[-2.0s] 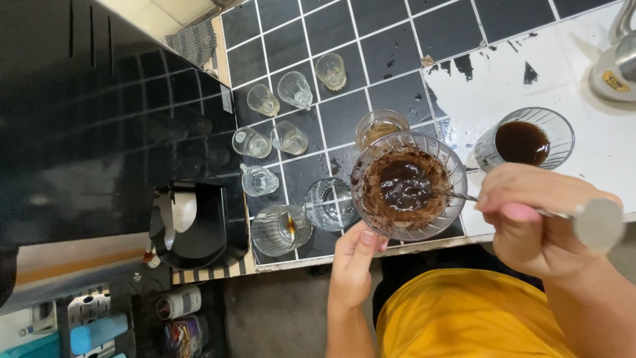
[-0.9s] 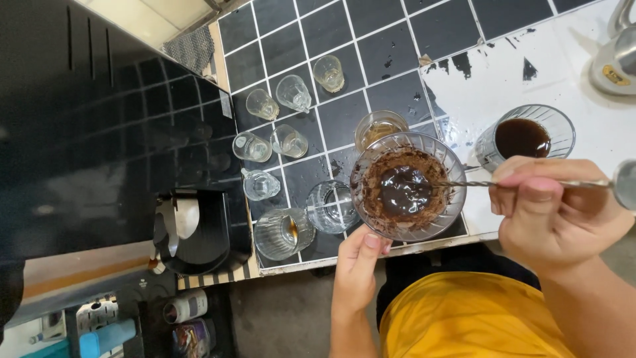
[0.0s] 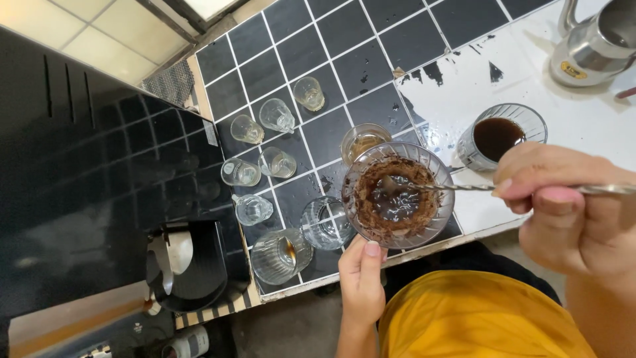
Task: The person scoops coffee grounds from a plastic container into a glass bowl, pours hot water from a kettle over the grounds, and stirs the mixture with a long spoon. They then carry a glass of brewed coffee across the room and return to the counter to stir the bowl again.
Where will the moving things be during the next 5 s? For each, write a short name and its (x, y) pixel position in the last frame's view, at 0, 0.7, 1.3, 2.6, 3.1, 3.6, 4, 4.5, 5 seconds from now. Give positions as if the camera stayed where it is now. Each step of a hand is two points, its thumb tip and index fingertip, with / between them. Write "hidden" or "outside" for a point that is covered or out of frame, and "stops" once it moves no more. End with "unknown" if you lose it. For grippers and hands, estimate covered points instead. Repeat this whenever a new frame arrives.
long metal bar spoon: (492, 188) (499, 175) (483, 145) stops
ribbed glass of coffee: (501, 137) (501, 137) (501, 137) (528, 129) (596, 127) outside outside outside (575, 82)
left hand: (373, 243)/(386, 257) (374, 244)/(389, 256) (362, 246)/(370, 240) (389, 253)/(367, 235) unknown
right hand: (548, 190)/(516, 176) (543, 173)/(521, 163) (612, 104)/(617, 54) (515, 171)/(542, 92) (572, 165)/(623, 86) outside outside outside outside

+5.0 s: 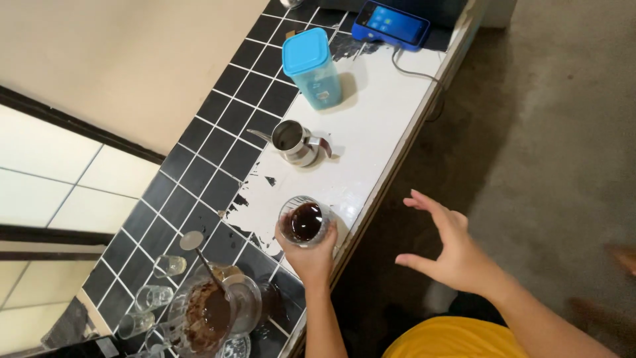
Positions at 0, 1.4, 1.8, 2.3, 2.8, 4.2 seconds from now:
left hand: (335, 224)/(287, 214) (553, 168)/(545, 175) outside/(619, 4) outside (528, 14)/(522, 15) outside/(541, 2)
right hand: (401, 265)/(414, 192) outside outside outside outside unknown

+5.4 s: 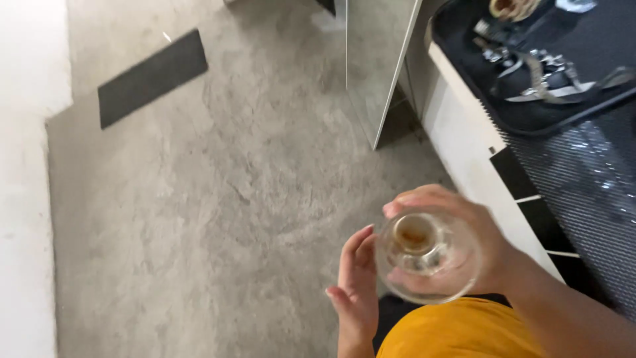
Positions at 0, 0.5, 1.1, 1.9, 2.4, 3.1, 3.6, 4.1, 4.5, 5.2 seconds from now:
clear glass with brown residue: (427, 252) (395, 294) (391, 265) (457, 194) (432, 222) outside outside hidden outside hidden
left hand: (327, 288)/(368, 228) (418, 322)/(396, 241) (421, 275)/(382, 232) (485, 237)/(395, 199) (455, 220)/(402, 204) outside outside unknown
right hand: (396, 285)/(396, 206) (395, 329)/(369, 265) (423, 292)/(380, 219) (469, 236)/(416, 182) (441, 260)/(395, 221) outside outside unknown

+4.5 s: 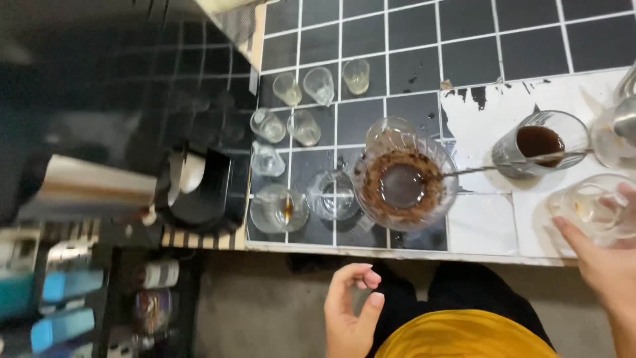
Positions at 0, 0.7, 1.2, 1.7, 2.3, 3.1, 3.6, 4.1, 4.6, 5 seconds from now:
long metal bar spoon: (517, 162) (491, 179) (459, 183) (457, 183) (463, 174) (458, 187) (458, 197) (470, 198) (462, 185) (465, 175)
clear glass with brown residue: (593, 209) (551, 164) stops
left hand: (378, 289)/(366, 264) (353, 228)/(363, 227) (353, 220)/(363, 227) (353, 220)/(361, 226) (353, 221)/(362, 230) stops
right hand: (558, 221)/(613, 199) (479, 184)/(478, 174) (450, 185)/(451, 182) (446, 180)/(444, 176) (458, 170)/(451, 173) (451, 184)/(453, 183) (446, 192)/(449, 190) (448, 191)/(452, 189) (453, 180)/(450, 179) (494, 174)/(483, 173)

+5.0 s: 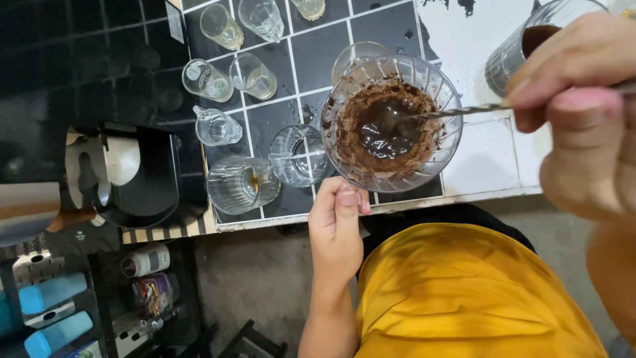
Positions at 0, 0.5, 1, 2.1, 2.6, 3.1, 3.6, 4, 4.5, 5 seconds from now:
long metal bar spoon: (502, 105) (521, 81) (538, 78) (576, 68) (505, 103) (475, 118) (481, 134) (472, 134) (440, 175) (432, 177)
left hand: (348, 191)/(358, 197) (348, 192)/(356, 197) (347, 191)/(356, 196) (346, 190)/(356, 196) (346, 192)/(357, 198) (333, 192)/(346, 197) (322, 188)/(338, 192) (326, 189)/(340, 195) (329, 196)/(343, 202) (330, 204)/(344, 206)
right hand: (552, 96)/(523, 96) (613, 35)/(568, 70) (620, 42)/(548, 67) (598, 58)/(550, 65) (465, 94)/(476, 91) (462, 133)/(477, 115) (482, 163)/(486, 139) (452, 143)/(473, 136) (428, 185)/(443, 169) (420, 174)/(436, 160)

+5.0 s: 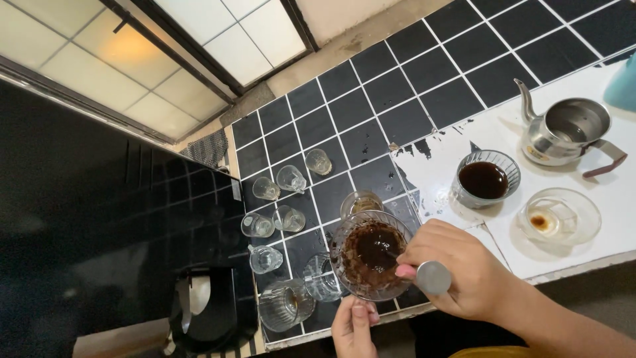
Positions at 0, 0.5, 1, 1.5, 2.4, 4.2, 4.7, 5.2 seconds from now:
long metal bar spoon: (407, 272) (418, 213) (407, 221) (409, 246) (420, 258) hidden hidden hidden
left hand: (357, 305)/(370, 307) (359, 304)/(370, 305) (346, 291)/(358, 294) (345, 285)/(358, 292) (350, 285)/(367, 290) unknown
right hand: (401, 271)/(407, 262) (411, 221)/(411, 201) (407, 215)/(414, 219) (407, 250)/(413, 245) (425, 258)/(422, 253) outside outside outside

